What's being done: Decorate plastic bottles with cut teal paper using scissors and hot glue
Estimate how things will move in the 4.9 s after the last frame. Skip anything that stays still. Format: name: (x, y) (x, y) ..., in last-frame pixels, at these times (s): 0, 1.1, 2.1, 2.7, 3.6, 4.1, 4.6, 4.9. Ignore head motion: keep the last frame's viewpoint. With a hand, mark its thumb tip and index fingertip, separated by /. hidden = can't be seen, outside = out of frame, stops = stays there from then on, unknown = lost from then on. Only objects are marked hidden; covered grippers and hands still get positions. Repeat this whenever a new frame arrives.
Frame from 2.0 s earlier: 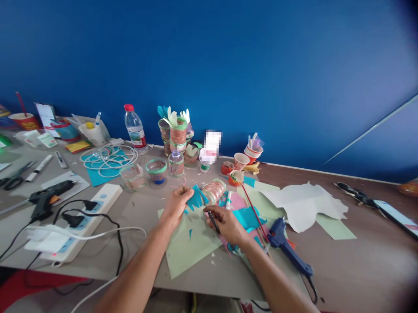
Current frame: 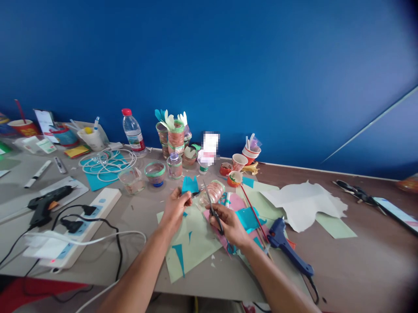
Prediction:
small cut teal paper piece: (190, 185) (190, 189) (194, 195) (195, 195) (197, 194) stops
black-handled scissors: (214, 211) (215, 211) (212, 220) stops
left hand: (193, 192)/(188, 196) (185, 186)/(183, 188) (187, 189)/(189, 187) (188, 190)/(184, 183) (191, 191)/(187, 187) (191, 190)/(188, 190) stops
right hand: (208, 216)/(205, 210) (211, 216)/(204, 211) (209, 228)/(204, 220) (207, 230)/(202, 222) (207, 226)/(203, 218) stops

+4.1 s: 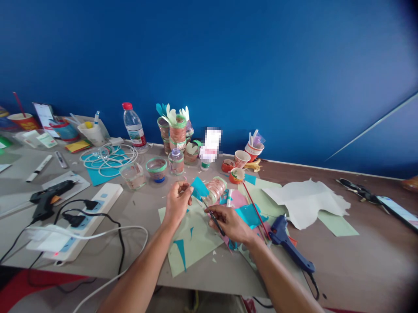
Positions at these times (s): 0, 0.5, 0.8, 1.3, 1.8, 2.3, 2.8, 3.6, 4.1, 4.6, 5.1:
left hand: (193, 186)/(189, 186) (193, 187)/(192, 187) (194, 187)/(192, 188) (194, 187)/(190, 187) (194, 186)/(190, 187) (195, 186)/(190, 186) (199, 190)/(195, 187) (195, 188)/(192, 185) (196, 189)/(192, 186) (203, 193)/(199, 191) (197, 187)/(194, 187)

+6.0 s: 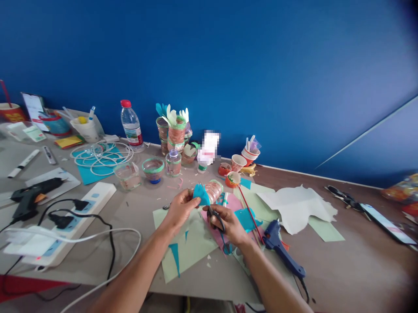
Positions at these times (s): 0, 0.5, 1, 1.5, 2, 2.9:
small cut teal paper piece: (201, 195) (201, 195) (200, 194) (188, 184) (186, 183) (184, 182)
black-handled scissors: (212, 213) (212, 213) (211, 213) (210, 211) (211, 212) (206, 218)
left hand: (202, 198)/(200, 198) (201, 198)/(198, 200) (200, 198)/(198, 199) (189, 188)/(186, 191) (187, 187)/(184, 191) (184, 185)/(182, 190)
right hand: (211, 216)/(202, 211) (209, 216)/(201, 211) (208, 216)/(202, 211) (211, 214)/(202, 212) (212, 218)/(201, 212) (200, 224)/(199, 211)

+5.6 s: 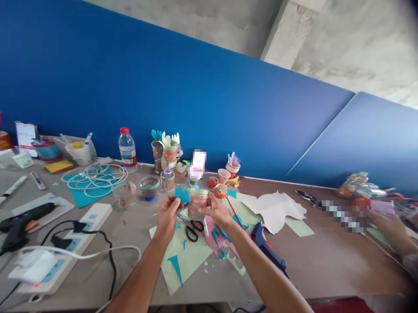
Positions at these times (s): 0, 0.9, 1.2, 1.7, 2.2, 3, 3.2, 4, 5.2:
twine-wrapped plastic bottle: (199, 203) (200, 208) (200, 210) stops
blue hot glue gun: (264, 243) (264, 243) (264, 243) (264, 243) (263, 242) (261, 242) (268, 248) (261, 212) (224, 207)
right hand: (198, 209)/(199, 194) (192, 213)/(200, 206) (195, 208)/(201, 207) (216, 197)/(211, 191) (232, 213)/(229, 203) (271, 255)/(263, 238) (278, 261)/(270, 242) (258, 215)/(242, 210) (220, 211)/(210, 206)

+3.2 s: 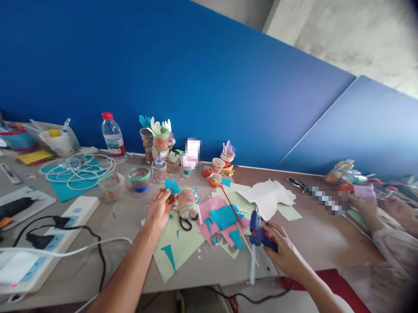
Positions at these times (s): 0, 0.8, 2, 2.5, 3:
blue hot glue gun: (259, 233) (254, 202) (218, 196) (221, 199) (221, 201)
right hand: (268, 245)/(261, 228) (252, 204)/(235, 200) (213, 201)/(204, 197) (215, 204)/(206, 201) (215, 208)/(205, 203)

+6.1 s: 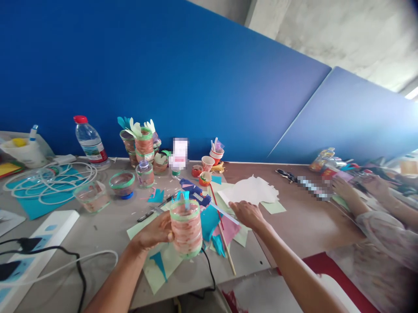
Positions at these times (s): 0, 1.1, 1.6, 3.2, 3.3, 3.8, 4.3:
twine-wrapped plastic bottle: (186, 229) (185, 226) (185, 226) (179, 223) stops
large torn white paper: (250, 191) (230, 208) (234, 207) stops
long red pencil: (216, 203) (216, 203) (216, 203) (216, 203) (216, 203) (213, 187) (235, 163)
small pale green paper sheet: (274, 207) (243, 229) (245, 230) hidden hidden hidden hidden
left hand: (172, 235)/(192, 213) (172, 233)/(191, 214) (171, 232)/(190, 214) (164, 231)/(185, 210) (164, 230)/(184, 208) (166, 231)/(187, 208) (167, 231)/(187, 214)
right hand: (232, 203)/(235, 211) (254, 198)/(262, 197) (256, 209)/(251, 207) unknown

